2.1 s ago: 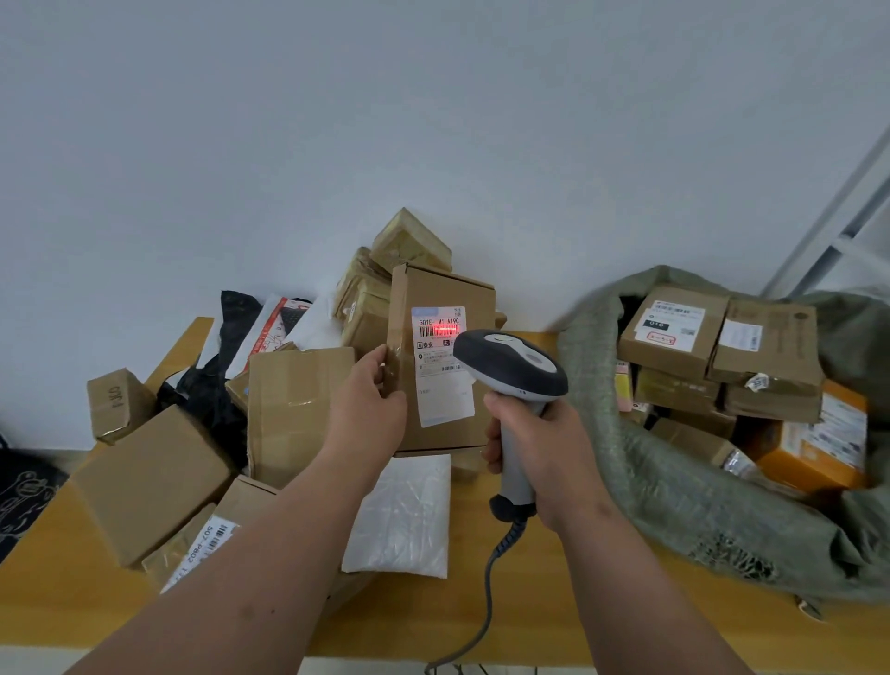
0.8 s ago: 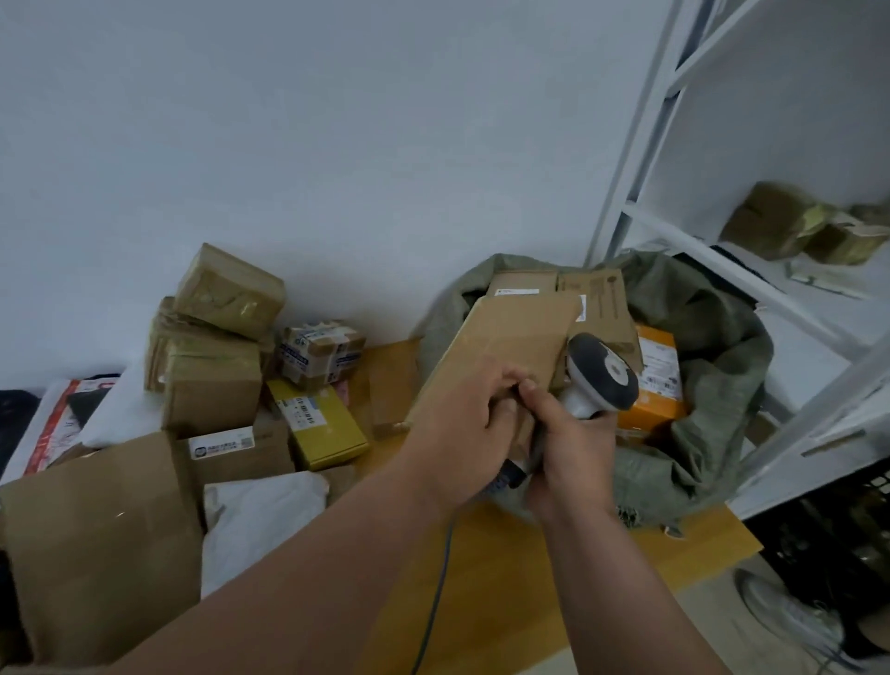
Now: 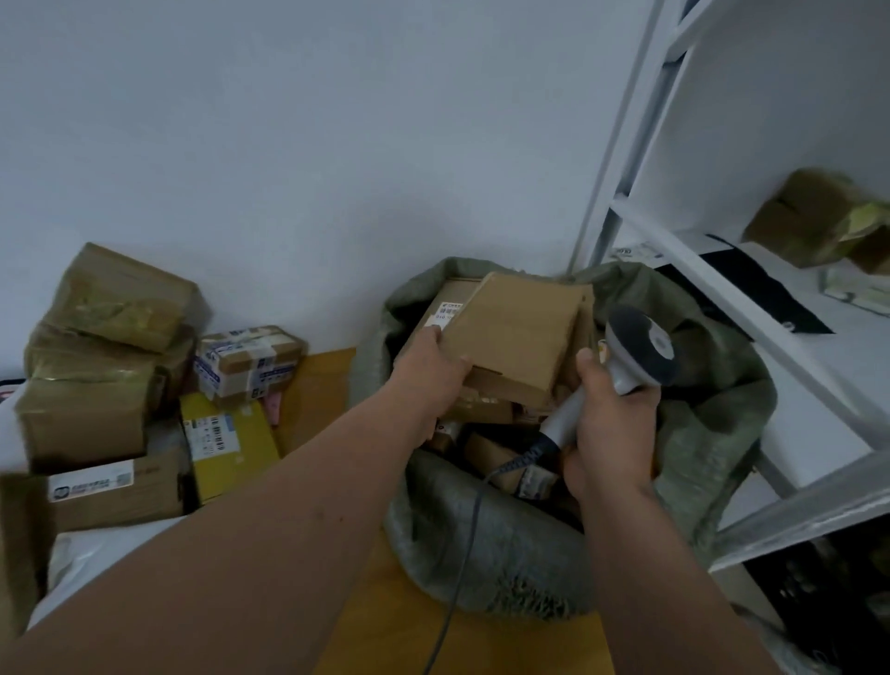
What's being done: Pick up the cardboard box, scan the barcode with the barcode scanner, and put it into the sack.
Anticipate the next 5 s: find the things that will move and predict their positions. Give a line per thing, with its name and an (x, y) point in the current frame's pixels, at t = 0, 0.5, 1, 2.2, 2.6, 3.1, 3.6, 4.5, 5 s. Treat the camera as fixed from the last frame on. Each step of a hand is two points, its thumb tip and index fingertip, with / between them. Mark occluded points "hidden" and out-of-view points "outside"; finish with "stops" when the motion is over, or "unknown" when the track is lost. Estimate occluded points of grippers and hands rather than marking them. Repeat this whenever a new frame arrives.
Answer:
handheld barcode scanner: (619, 372) (537, 377) (100, 542) outside outside outside outside (202, 557) (384, 507)
small cardboard box with narrow barcode label: outside outside outside outside outside outside outside (87, 577) (239, 489)
left hand: (466, 351)/(437, 320) (419, 379)/(411, 326) (32, 539)/(34, 477) outside outside outside outside (78, 536)/(89, 492) (242, 438)/(232, 425)
right hand: (584, 346)/(626, 351) (505, 374)/(527, 357) (70, 580)/(72, 554) outside outside outside outside (168, 608)/(178, 567) (322, 512)/(388, 456)

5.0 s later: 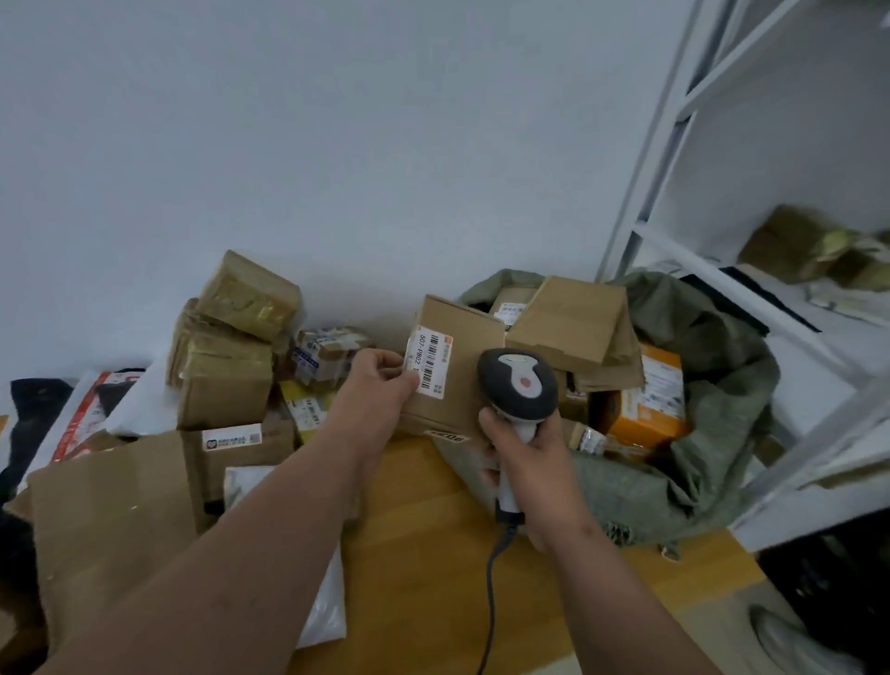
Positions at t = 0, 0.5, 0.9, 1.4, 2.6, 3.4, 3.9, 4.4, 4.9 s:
handheld barcode scanner: (517, 413) (683, 412) (781, 379) (725, 369) (389, 436) (163, 570) (182, 526) (179, 511) (264, 461)
small cardboard box with narrow barcode label: (456, 372) (608, 346) (709, 341) (670, 346) (625, 385) stops
large flat taped cardboard box with blue-and-white label: (114, 529) (114, 529) (114, 529) (114, 529) (114, 529) (114, 529) (128, 543) (137, 517) (195, 447)
left hand: (416, 366)/(406, 359) (539, 367)/(541, 347) (566, 359)/(565, 344) (564, 358)/(560, 346) (312, 450)/(309, 428) (43, 668)/(16, 628) (62, 614)/(15, 570) (62, 562)/(19, 511) (98, 482)/(75, 437)
right hand: (480, 412)/(512, 384) (629, 399)/(669, 394) (727, 369)/(769, 377) (689, 368)/(714, 362) (363, 440)/(371, 433) (134, 595)/(154, 578) (143, 548)/(172, 522) (135, 524)/(183, 488) (221, 470)/(266, 438)

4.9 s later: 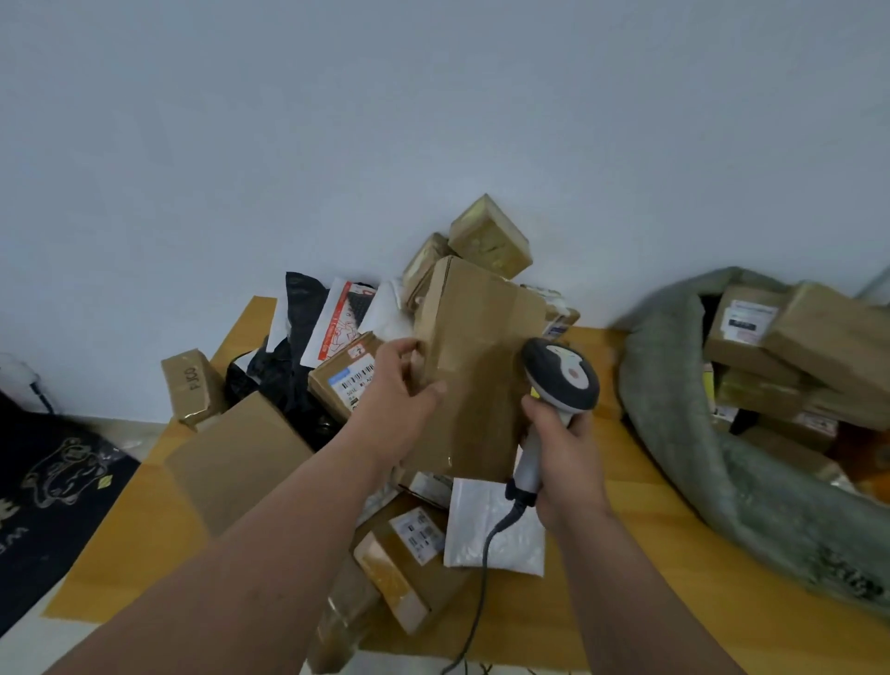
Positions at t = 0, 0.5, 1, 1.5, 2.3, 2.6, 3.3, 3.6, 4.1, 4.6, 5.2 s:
handheld barcode scanner: (552, 401) (616, 390) (668, 409) (673, 405) (630, 412) (645, 413) (716, 444) (758, 461) outside outside outside
large flat taped cardboard box with blue-and-white label: (473, 369) (564, 350) (580, 410) (555, 420) (536, 382) (553, 384) (598, 365) (644, 376) (805, 397) outside (887, 419)
green woven sack: (758, 445) (758, 445) (758, 445) (758, 445) (758, 445) (758, 445) (758, 445) (758, 445) (758, 445) (758, 445) outside
left hand: (443, 378)/(423, 335) (551, 412)/(527, 345) (580, 421)/(615, 390) (495, 416)/(497, 418) (483, 388)/(471, 370) (496, 391)/(485, 374) (535, 384)/(536, 378) (581, 395)/(576, 383) (686, 414)/(672, 413) (767, 485)/(733, 472) (793, 380)/(797, 353)
right hand: (521, 397)/(547, 380) (578, 365)/(612, 354) (601, 387)/(627, 390) (617, 395)/(625, 386) (611, 408)/(594, 416) (625, 408)/(605, 416) (679, 418)/(691, 415) (701, 442)/(717, 440) (875, 442)/outside outside outside

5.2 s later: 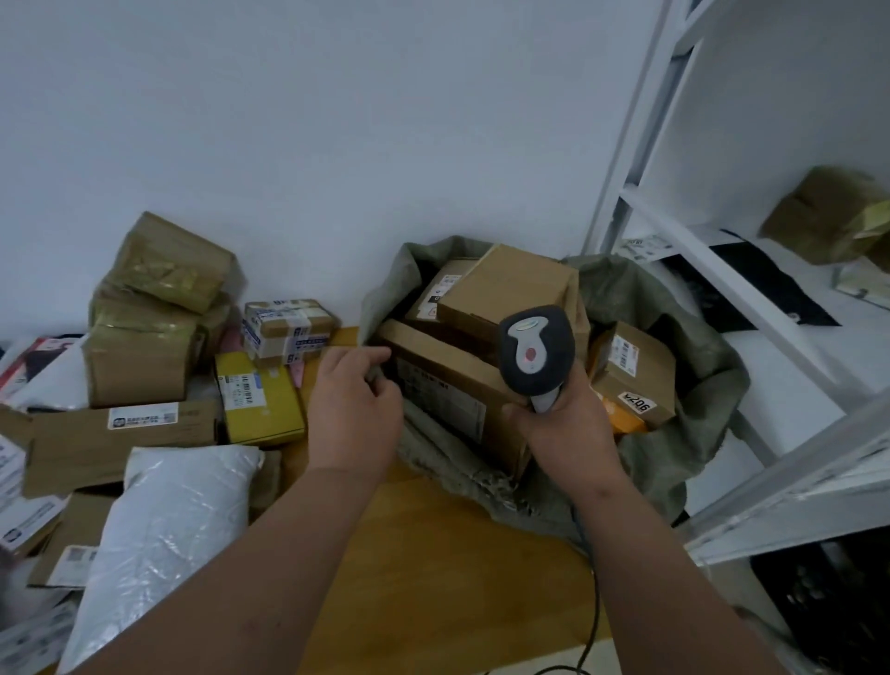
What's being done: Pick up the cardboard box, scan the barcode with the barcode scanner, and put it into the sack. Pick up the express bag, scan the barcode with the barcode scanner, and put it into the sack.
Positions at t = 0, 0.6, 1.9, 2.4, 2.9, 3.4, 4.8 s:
handheld barcode scanner: (538, 372) (583, 380) (624, 269) (646, 65) (634, 197) (657, 186) (361, 371)
large flat taped cardboard box with blue-and-white label: (452, 394) (521, 366) stops
green woven sack: (549, 404) (531, 399) (545, 373) (581, 290) (556, 331) (552, 325) hidden
left hand: (377, 371)/(386, 340) (338, 359)/(335, 312) (445, 325)/(431, 264) (438, 181)/(421, 93) (392, 276)/(371, 210) (380, 304)/(360, 242) (233, 420)/(227, 374)
right hand: (508, 404)/(539, 355) (556, 401)/(574, 391) (599, 280)/(609, 275) (602, 94)/(621, 75) (602, 210)/(619, 209) (621, 199)/(639, 199) (338, 396)/(350, 395)

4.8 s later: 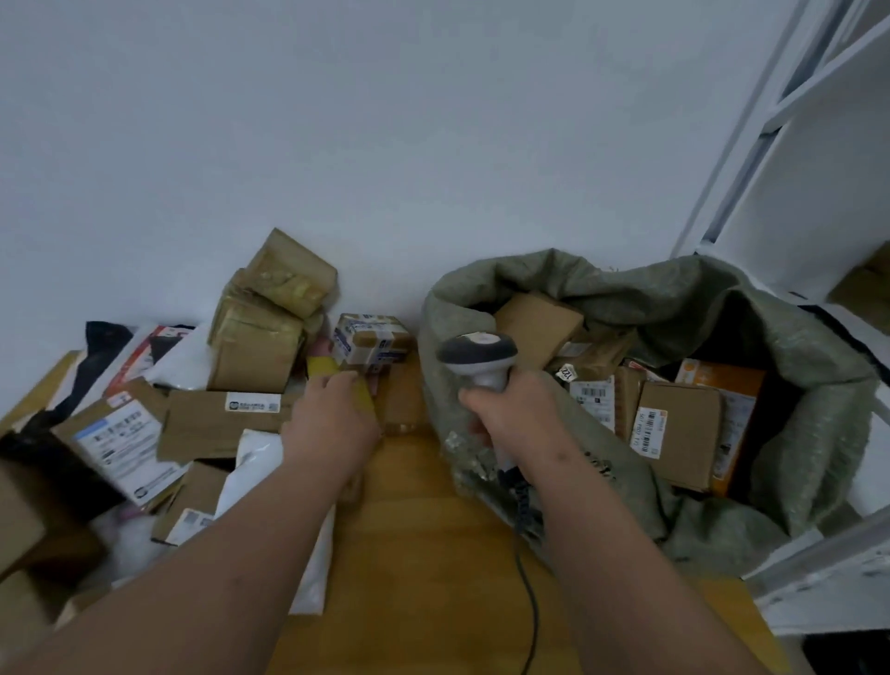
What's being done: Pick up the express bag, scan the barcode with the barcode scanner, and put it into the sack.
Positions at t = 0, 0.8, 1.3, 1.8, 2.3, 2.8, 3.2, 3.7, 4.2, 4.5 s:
handheld barcode scanner: (484, 379) (177, 488) (196, 510) (232, 539) (164, 552) (190, 537) (222, 538) (144, 571) (140, 581) (174, 564)
small cardboard box with orange tape: hidden (103, 630) (103, 630) (124, 628) outside (44, 519) (73, 542) (94, 498) (106, 496) (122, 497)
left hand: (361, 410)/(354, 370) (60, 517)/(65, 474) (155, 582)/(125, 541) (134, 638)/(153, 548) (62, 573)/(25, 468) (60, 535)/(36, 452) (62, 539)/(75, 495) (60, 498)/(88, 444) (75, 498)/(103, 447) (91, 496)/(120, 445)
right hand: (463, 398)/(470, 399) (145, 500)/(161, 503) (160, 522)/(187, 518) (203, 546)/(220, 538) (128, 555)/(141, 565) (133, 552)/(180, 518) (165, 562)/(216, 521) (129, 613)/(126, 612) (141, 635)/(122, 635) (169, 620)/(160, 620)

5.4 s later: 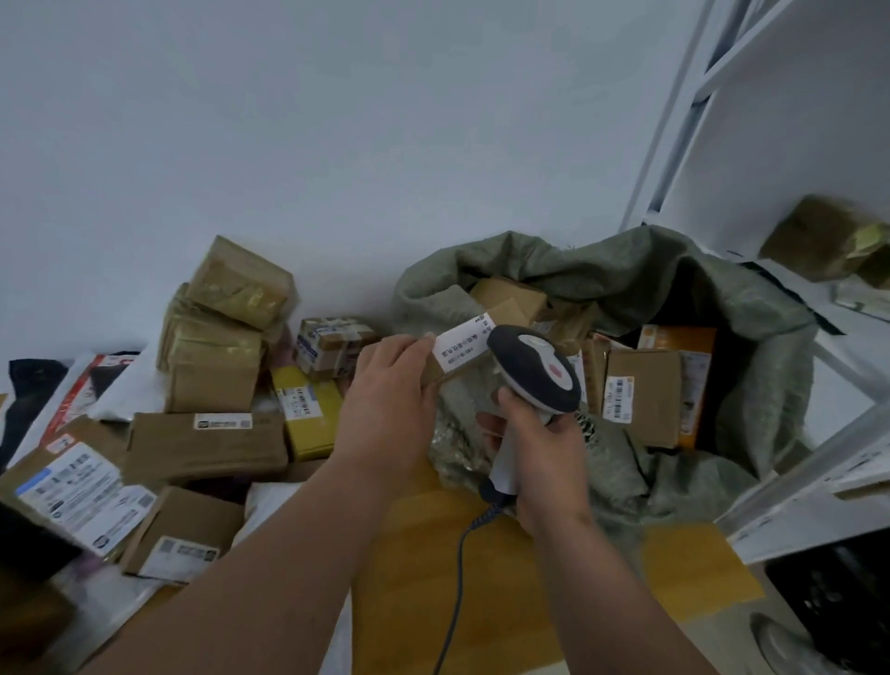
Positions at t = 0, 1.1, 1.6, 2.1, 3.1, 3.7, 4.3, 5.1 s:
handheld barcode scanner: (530, 397) (566, 373) (573, 387) (576, 372) (593, 356) (540, 397) (393, 423) outside
small cardboard box with orange tape: (466, 355) (532, 368) (541, 388) (558, 392) (546, 385) (563, 394) stops
green woven sack: (612, 383) (612, 383) (612, 383) (600, 391) (600, 380) (594, 379) (555, 413) (555, 413)
left hand: (430, 378)/(426, 327) (482, 372)/(492, 338) (481, 408)/(477, 365) (522, 420)/(522, 381) (479, 405)/(487, 407) (461, 387)/(427, 385) (306, 453)/(311, 402) outside
right hand: (499, 391)/(505, 385) (545, 366)/(553, 361) (550, 373)/(560, 374) (555, 355)/(565, 357) (567, 340)/(582, 340) (519, 378)/(527, 391) (364, 420)/(372, 423) outside

